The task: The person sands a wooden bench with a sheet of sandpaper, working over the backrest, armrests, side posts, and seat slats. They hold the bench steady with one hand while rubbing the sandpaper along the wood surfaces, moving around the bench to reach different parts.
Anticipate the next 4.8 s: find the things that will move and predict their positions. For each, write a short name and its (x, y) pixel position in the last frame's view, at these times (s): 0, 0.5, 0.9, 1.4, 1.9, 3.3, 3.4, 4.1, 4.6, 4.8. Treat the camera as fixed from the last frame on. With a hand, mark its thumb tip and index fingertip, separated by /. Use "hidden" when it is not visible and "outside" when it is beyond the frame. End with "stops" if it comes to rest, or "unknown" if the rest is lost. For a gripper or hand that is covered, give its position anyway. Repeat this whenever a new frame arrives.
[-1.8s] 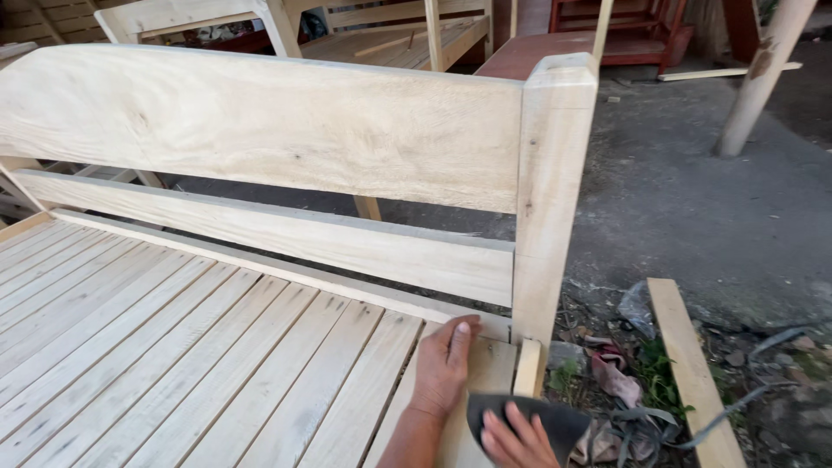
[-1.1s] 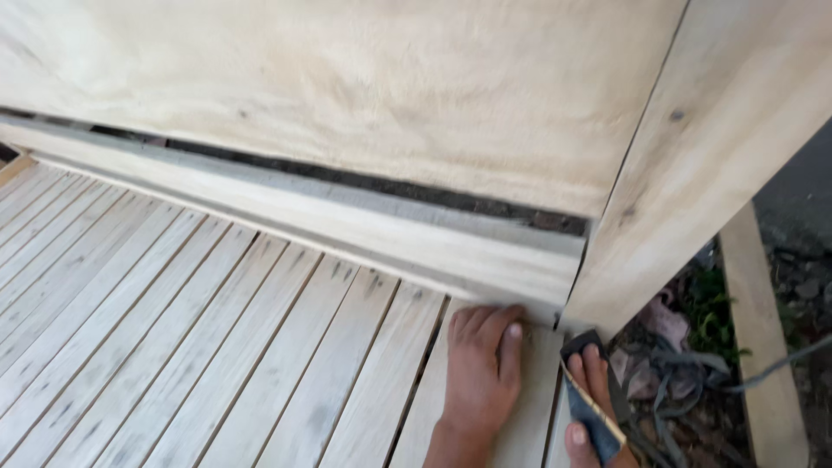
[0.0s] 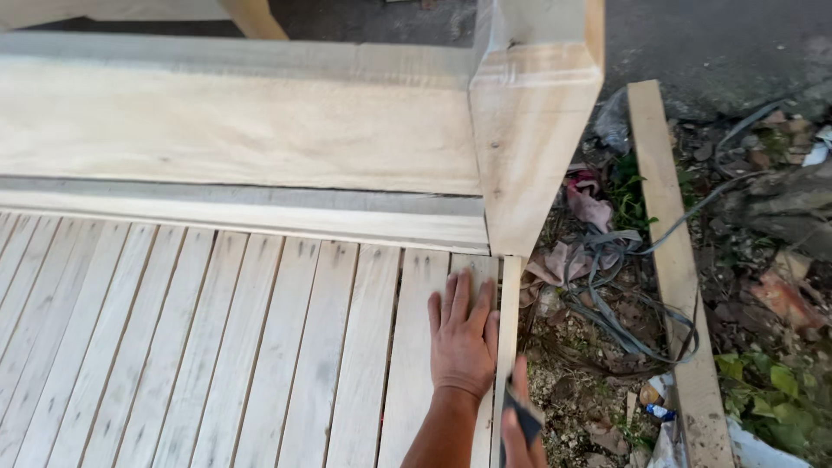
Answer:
dark gray sandpaper sheet: (524, 416) (530, 439) (531, 365) (530, 340) (508, 435) (533, 348) outside hidden hidden hidden
left hand: (494, 311)/(488, 277) (494, 317)/(490, 283) (490, 321)/(487, 285) (491, 326)/(487, 291) (494, 324)/(491, 291) (466, 371)/(453, 332) (478, 396)/(466, 354) (481, 401)/(471, 360) (481, 396)/(472, 355) (482, 391)/(472, 351)
right hand: (510, 382)/(524, 341) (525, 403)/(512, 378) (523, 355)/(501, 341) (524, 330)/(491, 325) (508, 376)/(509, 353) (523, 344)/(493, 344) (518, 421)/(493, 404) (516, 444)/(483, 424) outside/(507, 438) (529, 389)/(497, 389)

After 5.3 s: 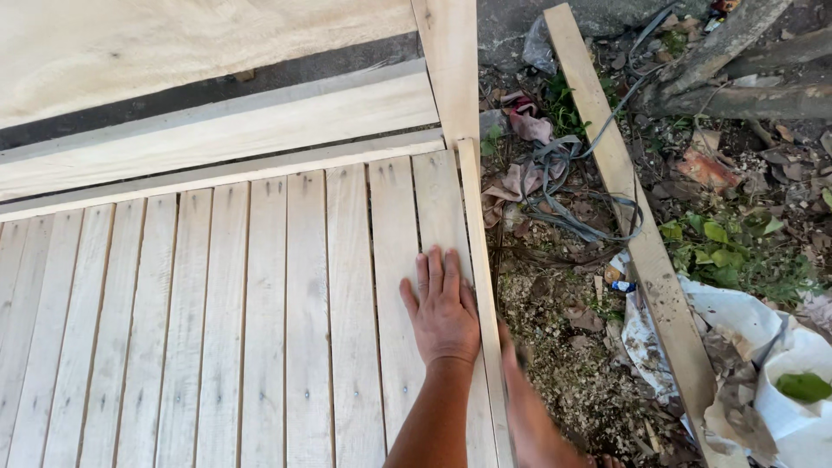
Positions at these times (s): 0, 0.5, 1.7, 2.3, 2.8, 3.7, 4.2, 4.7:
dark gray sandpaper sheet: hidden hidden (484, 273) (490, 315) (505, 422) outside stops
left hand: (462, 281)/(449, 249) (461, 283)/(448, 252) (447, 415)/(422, 374) (446, 405)/(421, 366) (462, 452)/(434, 414) stops
right hand: (512, 328)/(503, 318) (537, 369)/(522, 366) (474, 319)/(483, 270) (480, 353)/(489, 305) (495, 429)/(511, 380) (534, 455)/(496, 439) (533, 466)/(508, 435) (533, 454)/(500, 439)

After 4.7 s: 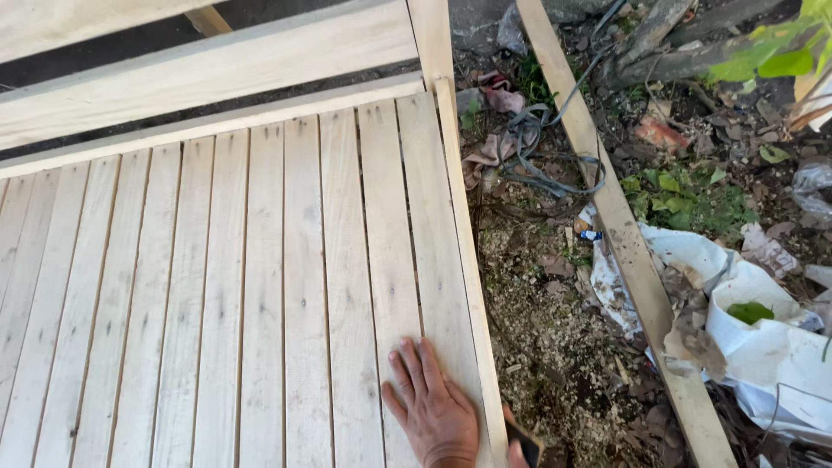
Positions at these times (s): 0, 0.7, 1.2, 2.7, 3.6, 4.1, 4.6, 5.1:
dark gray sandpaper sheet: (524, 442) (499, 333) (470, 301) (503, 405) outside outside outside outside
left hand: (443, 374)/(418, 337) (446, 375)/(418, 339) (448, 375)/(419, 341) (448, 401)/(435, 356) outside/(439, 437) outside/(442, 427) stops
right hand: (512, 382)/(483, 379) (485, 327)/(480, 327) (460, 324)/(482, 276) (493, 431)/(496, 376) outside outside outside/(524, 454) outside

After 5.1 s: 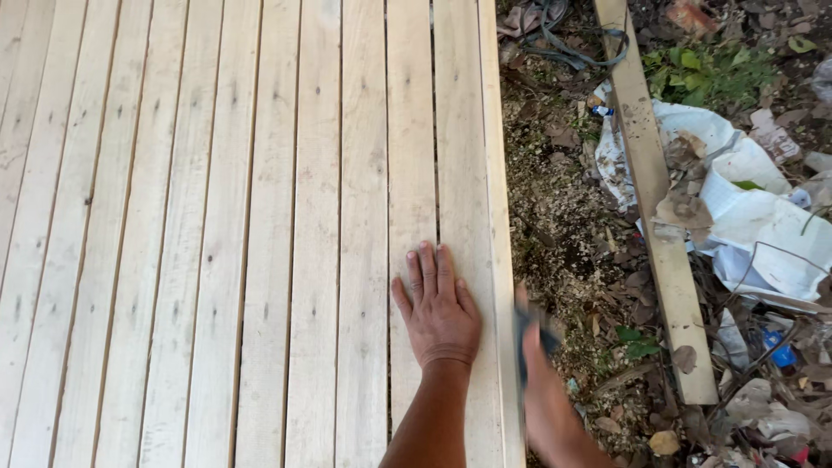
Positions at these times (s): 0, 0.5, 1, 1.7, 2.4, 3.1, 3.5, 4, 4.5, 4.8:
dark gray sandpaper sheet: (534, 338) (529, 344) (524, 364) (514, 315) (523, 354) (522, 290) (511, 337) (547, 310) (553, 368) (540, 297)
left hand: (458, 280)/(438, 245) (454, 283)/(434, 248) (450, 285)/(430, 249) (448, 285)/(429, 250) (451, 287)/(430, 251) (454, 290)/(432, 253) (457, 291)/(434, 253) (451, 287)/(435, 248) (426, 325)/(421, 281) (427, 356)/(419, 310)
right hand: (534, 324)/(516, 316) (531, 324)/(501, 316) (520, 341)/(496, 346) (507, 325)/(492, 327) (519, 328)/(489, 334) (516, 271)/(491, 287) (493, 316)/(503, 275) (481, 343)/(468, 298) (481, 390)/(479, 353) (475, 334)/(482, 300)

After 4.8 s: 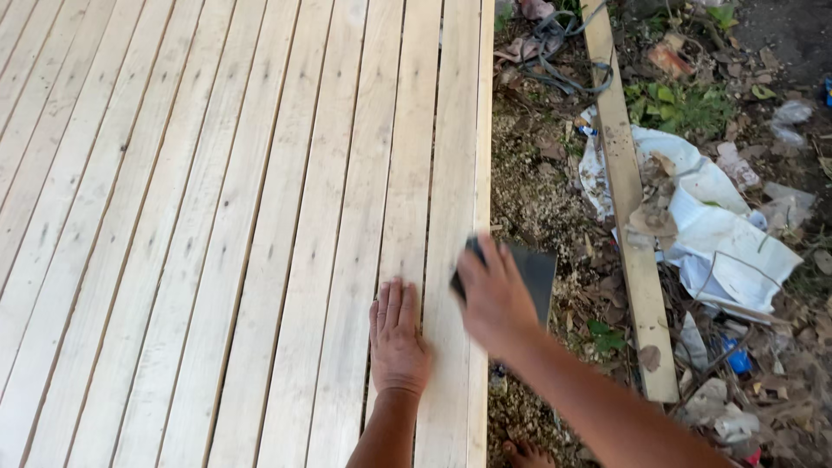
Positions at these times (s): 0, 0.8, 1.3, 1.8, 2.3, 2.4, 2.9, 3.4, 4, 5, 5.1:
dark gray sandpaper sheet: (517, 278) (479, 424) outside outside (474, 430) (464, 459) (461, 420) (460, 416) outside outside (478, 451)
left hand: (410, 326)/(407, 283) (413, 376)/(412, 332) (433, 404)/(414, 365) (428, 402)/(411, 362) (429, 401)/(411, 362) (429, 402)/(411, 363) (428, 407)/(412, 364) (427, 402)/(411, 363) (404, 422)/(392, 379) stops
right hand: (456, 306)/(466, 279) (450, 454)/(452, 409) (457, 463)/(468, 423) outside/(460, 440) (490, 448)/(501, 404) (479, 460)/(503, 419) (473, 416)/(498, 379) (474, 411)/(495, 374) (465, 453)/(496, 419) outside/(501, 443) outside/(504, 427)

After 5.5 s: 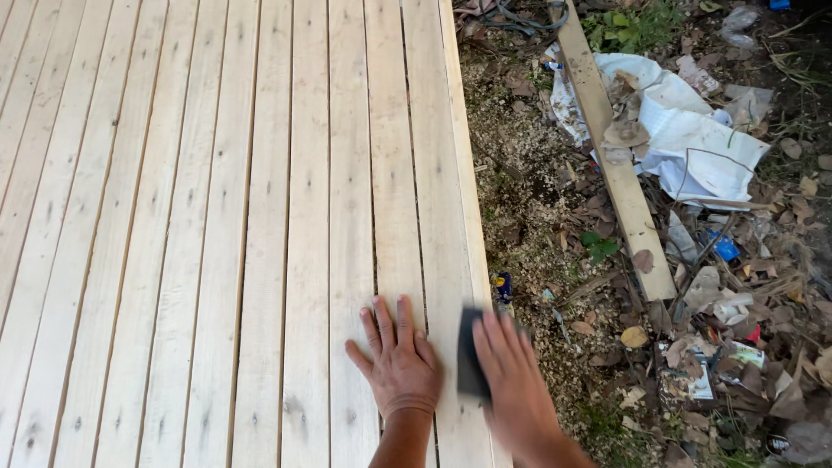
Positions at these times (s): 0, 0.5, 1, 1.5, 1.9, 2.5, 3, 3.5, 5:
dark gray sandpaper sheet: (478, 352) (481, 295) (501, 328) (505, 381) (513, 430) (503, 396) (503, 361) (510, 285) (492, 237)
right hand: (486, 383)/(480, 324) (487, 326)/(496, 299) (498, 329)/(474, 349) (496, 375)/(485, 369) (499, 386)/(486, 391) (502, 403)/(491, 412) (501, 378)/(482, 391) (505, 296)/(477, 315) (464, 277)/(463, 237)

